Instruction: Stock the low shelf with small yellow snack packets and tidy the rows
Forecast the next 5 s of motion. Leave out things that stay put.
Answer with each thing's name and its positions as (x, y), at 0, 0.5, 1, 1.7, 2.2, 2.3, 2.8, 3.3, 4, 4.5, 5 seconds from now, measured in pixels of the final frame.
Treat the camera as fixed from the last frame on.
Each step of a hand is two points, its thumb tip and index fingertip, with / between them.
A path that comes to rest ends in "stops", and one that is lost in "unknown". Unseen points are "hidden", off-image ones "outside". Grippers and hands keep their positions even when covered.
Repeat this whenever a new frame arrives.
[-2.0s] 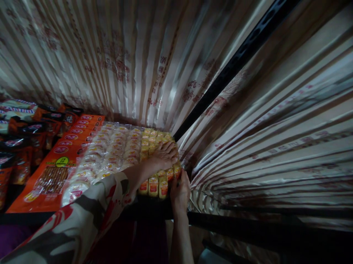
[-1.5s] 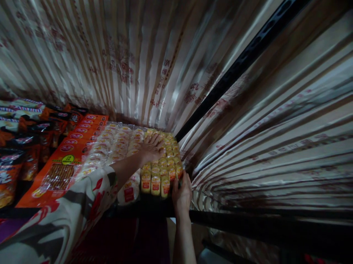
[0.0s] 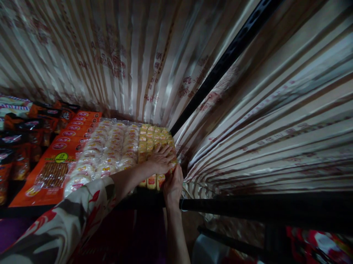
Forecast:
left hand: (174, 164)/(175, 156) (176, 165)/(176, 156) (167, 154)/(166, 145) (152, 138)/(151, 130) (153, 137)/(152, 129) (154, 136)/(153, 128) (155, 137)/(154, 131) (156, 140)/(157, 132) (157, 148)/(156, 139) (158, 198)/(164, 182) (157, 187)/(161, 171)
right hand: (171, 174)/(176, 164) (172, 175)/(178, 164) (173, 150)/(174, 145) (152, 136)/(154, 130) (153, 133)/(156, 128) (155, 131)/(158, 127) (155, 132)/(159, 129) (156, 132)/(159, 128) (160, 138)/(162, 133) (163, 195)/(168, 182) (163, 193)/(172, 181)

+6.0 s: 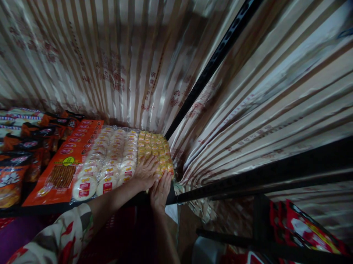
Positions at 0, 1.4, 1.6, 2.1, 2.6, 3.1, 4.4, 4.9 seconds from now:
left hand: (160, 174)/(159, 163) (159, 161)/(157, 152) (159, 160)/(157, 151) (152, 166)/(153, 156) (152, 172)/(152, 161) (149, 164)/(146, 153) (154, 152)/(153, 143) (153, 145)/(150, 137)
right hand: (157, 181)/(166, 172) (158, 178)/(168, 170) (159, 179)/(170, 171) (148, 181)/(163, 172) (148, 183)/(163, 175) (149, 183)/(164, 174) (153, 179)/(163, 170) unknown

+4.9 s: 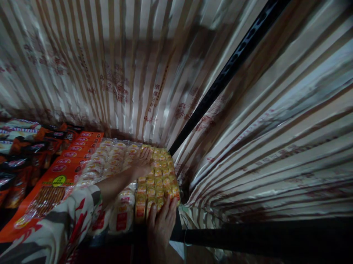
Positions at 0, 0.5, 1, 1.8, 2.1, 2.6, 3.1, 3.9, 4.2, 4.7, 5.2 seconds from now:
left hand: (154, 162)/(152, 152) (156, 160)/(155, 151) (167, 181)/(166, 169) (173, 201)/(178, 189) (174, 201)/(180, 192) (172, 195)/(170, 180) (171, 185)/(174, 174) unknown

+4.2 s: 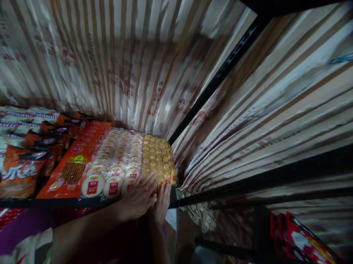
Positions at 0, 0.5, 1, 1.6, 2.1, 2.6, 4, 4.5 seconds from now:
left hand: (156, 195)/(161, 179) (123, 249)/(135, 221) outside/(120, 237) outside/(111, 247) outside/(111, 258) unknown
right hand: (156, 196)/(165, 185) (152, 200)/(160, 188) (160, 201)/(164, 191) (160, 205)/(163, 192) (157, 198)/(160, 188) (153, 197)/(157, 186) (113, 204)/(118, 187) (102, 197)/(106, 181)

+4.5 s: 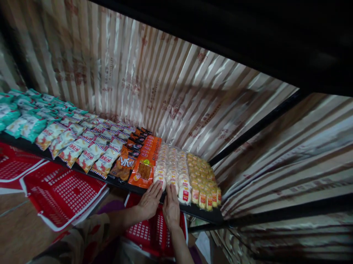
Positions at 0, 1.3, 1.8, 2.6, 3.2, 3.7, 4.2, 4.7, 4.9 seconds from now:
left hand: (158, 201)/(163, 188) (174, 202)/(181, 194) (174, 202)/(181, 195) (184, 211)/(191, 203) (194, 205)/(196, 195) (192, 205)/(197, 196) (192, 206)/(197, 198) (192, 208)/(198, 200) (192, 209)/(197, 201)
right hand: (167, 196)/(167, 184) (181, 199)/(185, 192) (182, 199)/(186, 192) (198, 200)/(206, 196) (203, 202)/(210, 201) (203, 201)/(211, 200) (203, 200)/(210, 199) (208, 202)/(214, 200) (216, 196)/(219, 192)

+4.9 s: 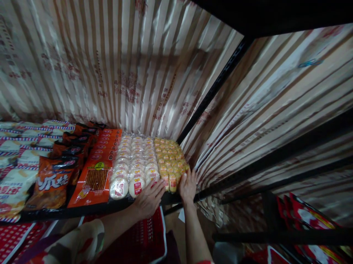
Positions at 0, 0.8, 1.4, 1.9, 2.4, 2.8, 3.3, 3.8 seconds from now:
left hand: (161, 200)/(166, 189) (160, 200)/(166, 189) (161, 200)/(165, 189) (161, 200)/(166, 189) (161, 200)/(166, 187) (160, 197)/(165, 186) (159, 197)/(167, 186) (189, 188)/(189, 176)
right hand: (184, 176)/(188, 169) (189, 177)/(191, 169) (188, 182)/(188, 174) (192, 172)/(190, 167) (192, 162)/(190, 161) (193, 160)/(188, 167) (188, 162)/(183, 163) (191, 158)/(186, 164)

